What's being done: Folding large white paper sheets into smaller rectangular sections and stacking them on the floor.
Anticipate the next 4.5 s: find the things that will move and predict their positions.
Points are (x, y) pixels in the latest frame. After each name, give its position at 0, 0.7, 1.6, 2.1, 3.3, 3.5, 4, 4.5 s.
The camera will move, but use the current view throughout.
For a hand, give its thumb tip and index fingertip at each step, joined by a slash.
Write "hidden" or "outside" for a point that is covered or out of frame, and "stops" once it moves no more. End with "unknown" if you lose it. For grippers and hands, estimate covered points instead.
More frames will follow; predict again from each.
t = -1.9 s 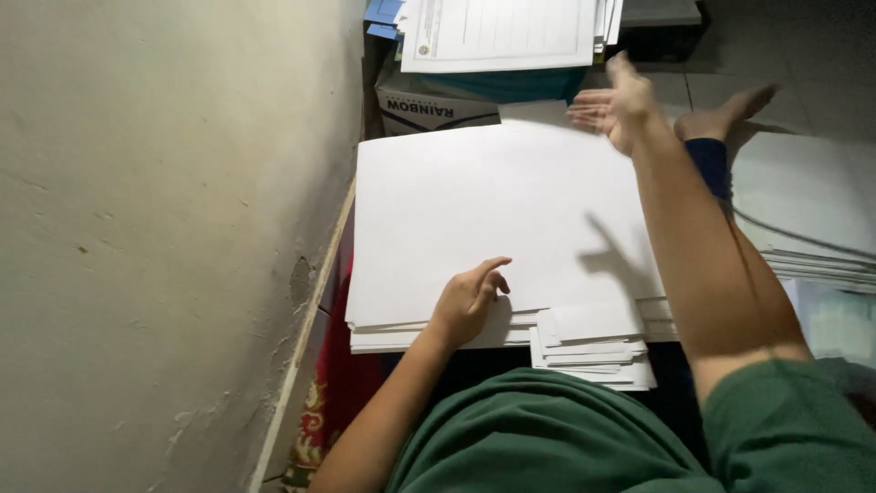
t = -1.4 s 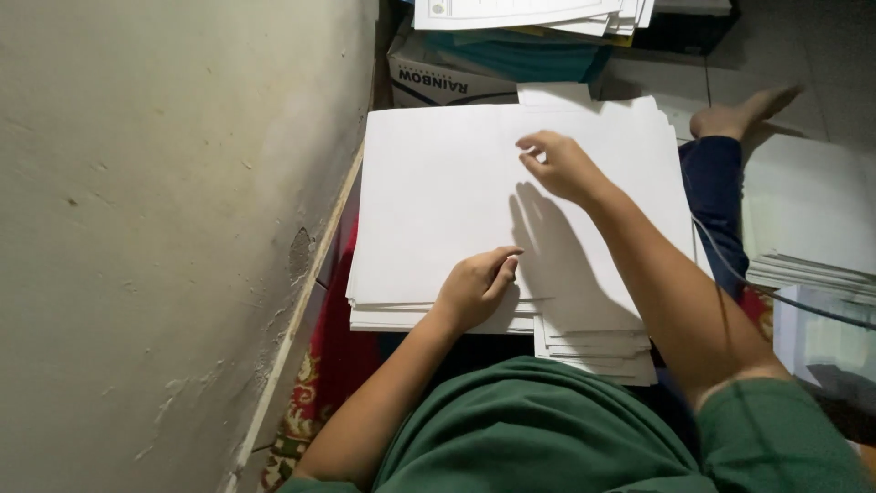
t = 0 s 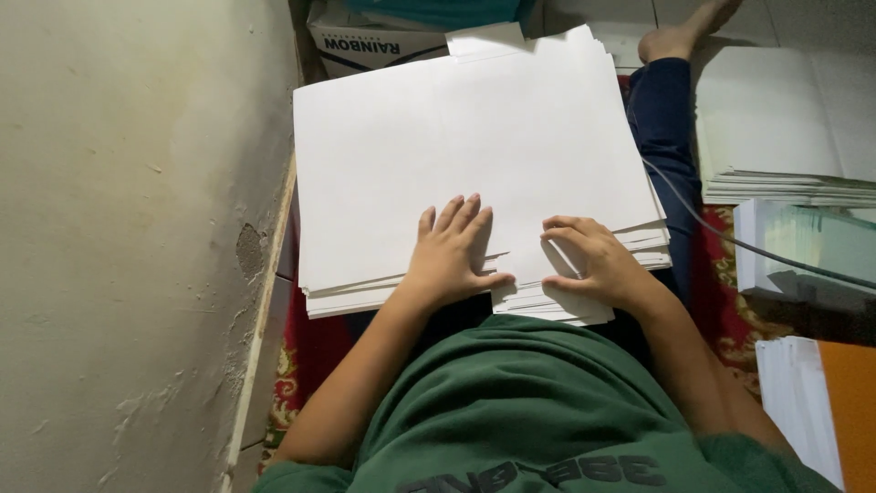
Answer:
white paper folder with printed cover: (468, 162) (468, 161) (470, 159) (470, 158) (474, 162) (472, 154) (457, 131) (377, 173)
left hand: (513, 284)/(490, 212) (516, 285)/(486, 205) (498, 239)/(475, 197) (496, 240)/(475, 198) (529, 256)/(528, 217) (526, 245)/(528, 215) (510, 215)/(529, 203) (444, 263)/(445, 248)
right hand: (543, 287)/(542, 239) (545, 264)/(546, 233) (534, 221)/(539, 183) (513, 214)/(524, 168) (524, 192)/(533, 150) (549, 199)/(535, 175) (549, 199)/(538, 198) (494, 242)/(488, 234)

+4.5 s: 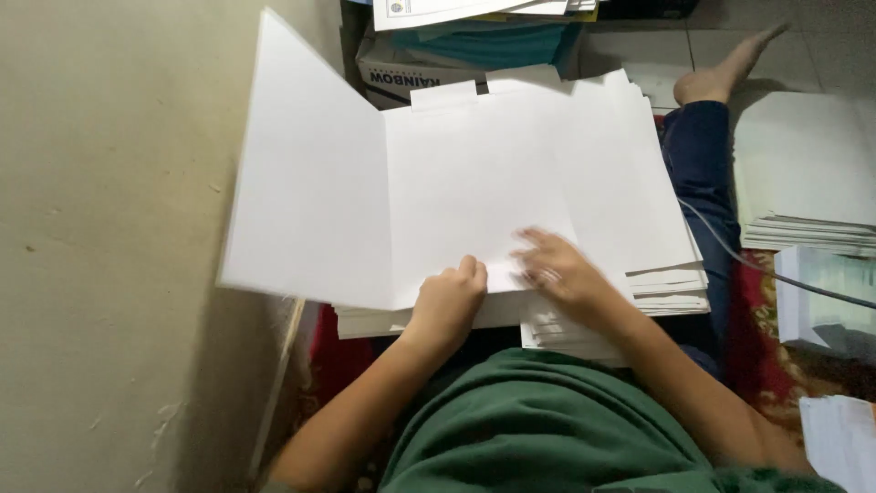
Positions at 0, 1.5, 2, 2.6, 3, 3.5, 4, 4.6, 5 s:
left hand: (471, 291)/(473, 277) (520, 304)/(548, 261) (522, 298)/(548, 263) (522, 302)/(546, 265) (518, 300)/(547, 264) (521, 300)/(548, 264) (516, 298)/(547, 265) (508, 311)/(539, 279) (511, 312)/(539, 276)
right hand: (524, 275)/(518, 266) (541, 235)/(553, 200) (550, 240)/(559, 205) (549, 232)/(558, 197) (549, 234)/(557, 199) (547, 230)/(555, 196) (544, 179)/(553, 148) (537, 167)/(553, 137) (538, 217)/(553, 180)

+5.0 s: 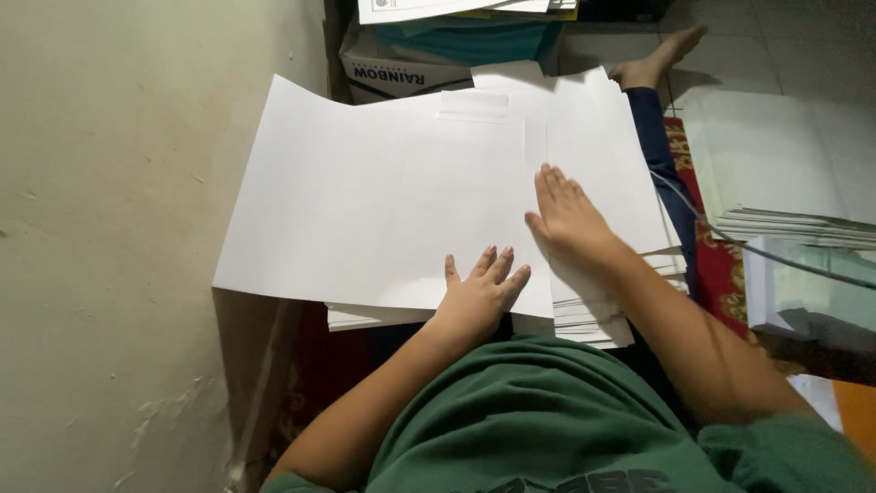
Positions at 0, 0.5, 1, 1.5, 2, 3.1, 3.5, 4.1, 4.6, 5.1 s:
white paper folder with printed cover: (391, 203) (392, 204) (478, 182) (498, 171) (494, 215) (492, 214) (491, 213) (494, 214) (489, 213) (480, 218)
left hand: (501, 305)/(527, 269) (502, 299)/(525, 266) (500, 271)/(541, 255) (385, 159)/(372, 147) (415, 200)/(388, 170) (423, 200)/(402, 175) (425, 200)/(408, 175) (430, 204)/(407, 178) (410, 178)/(380, 159) (468, 189)/(458, 160)
right hand: (524, 213)/(538, 178) (514, 151)/(535, 122) (622, 141)/(605, 113) (636, 161)/(638, 160) (582, 208)/(601, 184) (555, 199)/(579, 165) (445, 222)/(451, 181) (549, 183)/(572, 150) (560, 200)/(580, 167) (476, 186)/(476, 150)

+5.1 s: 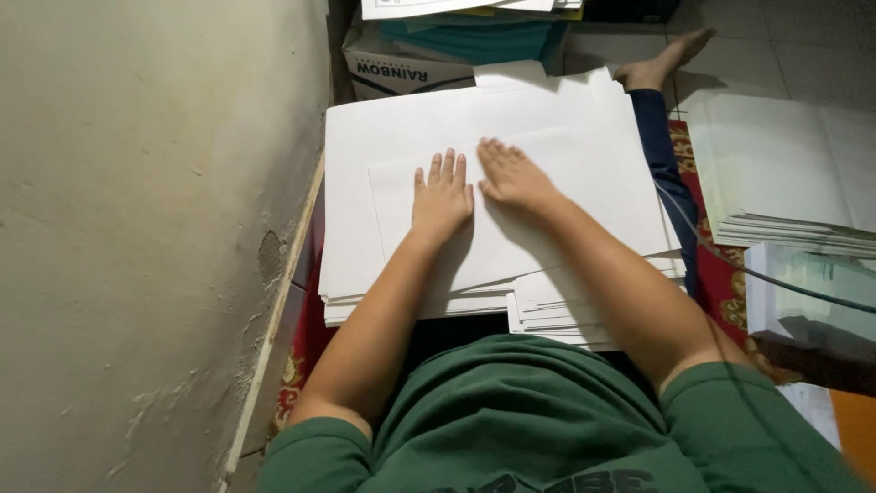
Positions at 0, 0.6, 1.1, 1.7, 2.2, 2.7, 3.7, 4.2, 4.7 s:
white paper folder with printed cover: (482, 216) (488, 211) (481, 213) (492, 215) (492, 218) (501, 128) (507, 95) (448, 1) hidden
left hand: (470, 186)/(460, 158) (492, 263)/(478, 223) (417, 178)/(393, 154) (411, 198)/(389, 171) (470, 270)/(438, 235) (459, 231)/(442, 178) (492, 247)/(494, 225) (543, 361)/(535, 356) (517, 253)/(519, 243)
right hand: (478, 183)/(479, 147) (525, 238)/(543, 196) (535, 182)/(562, 148) (565, 184)/(590, 156) (586, 231)/(627, 190) (668, 154)/(612, 113) (598, 181)/(619, 148) (632, 66)/(602, 60) (568, 281)/(565, 266)

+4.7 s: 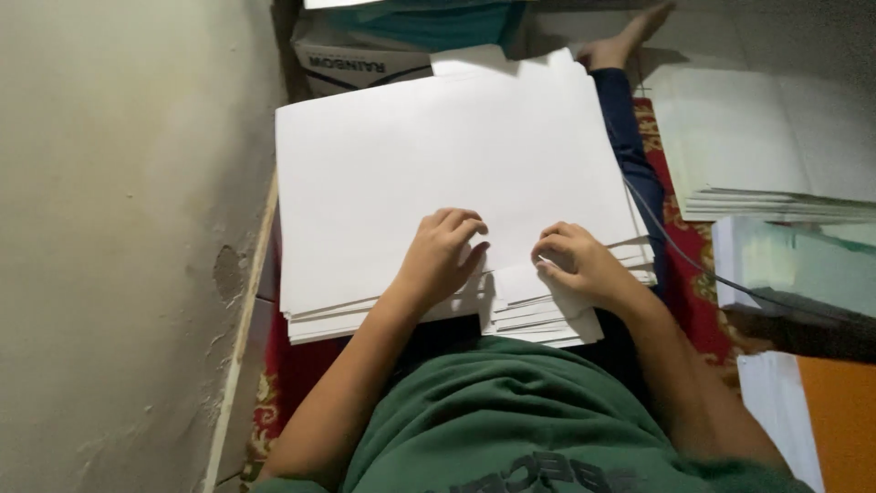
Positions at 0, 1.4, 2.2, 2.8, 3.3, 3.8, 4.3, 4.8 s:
white paper folder sheet with flaps: (452, 178) (451, 174) (451, 172) (450, 172) (454, 169) (390, 155) (345, 184) (346, 186)
left hand: (483, 246)/(484, 235) (501, 275)/(496, 232) (495, 266)/(501, 234) (489, 258)/(499, 233) (502, 265)/(512, 238) (468, 246)/(474, 241) (464, 268)/(477, 243) (484, 287)/(495, 250)
right hand: (537, 270)/(533, 255) (528, 294)/(527, 257) (530, 230)/(545, 192) (497, 247)/(499, 200) (570, 213)/(574, 175) (572, 228)/(580, 185) (493, 276)/(492, 245) (497, 247)/(503, 207)

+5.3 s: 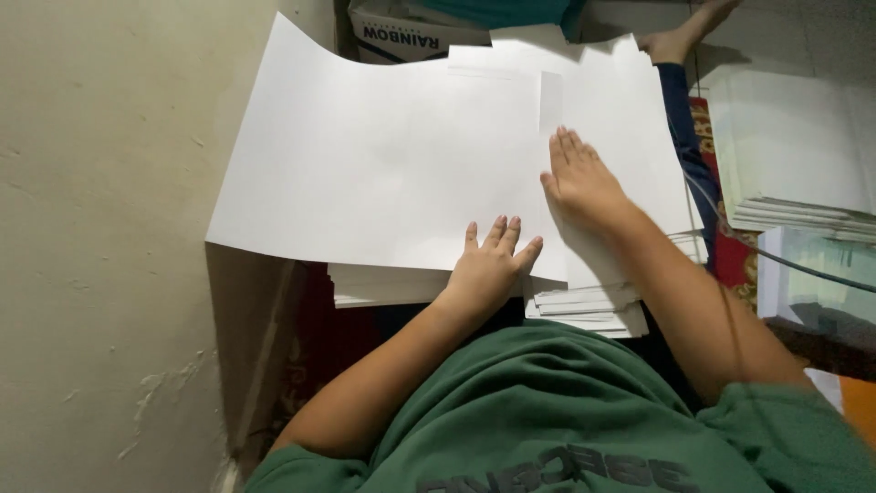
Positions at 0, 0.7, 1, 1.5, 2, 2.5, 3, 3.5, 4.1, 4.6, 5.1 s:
white paper folder sheet with flaps: (397, 164) (387, 164) (395, 165) (399, 165) (562, 187) (508, 190) (503, 196) (508, 198) (511, 198) (503, 199) (513, 192)
left hand: (513, 271)/(538, 241) (514, 260)/(536, 237) (513, 266)/(538, 239) (496, 249)/(541, 216) (502, 289)/(571, 261) (397, 167)/(386, 137) (486, 205)/(470, 172) (462, 173)/(432, 143) (449, 170)/(415, 141) (467, 170)/(448, 140) (459, 165)/(430, 135)
right hand: (543, 173)/(554, 141) (539, 121)/(552, 88) (542, 145)/(556, 115) (571, 127)/(567, 117) (678, 89)/(662, 81) (610, 180)/(639, 145) (551, 203)/(575, 172) (517, 178)/(540, 145) (582, 150)/(609, 120) (487, 157)/(507, 121) (587, 170)/(610, 136)

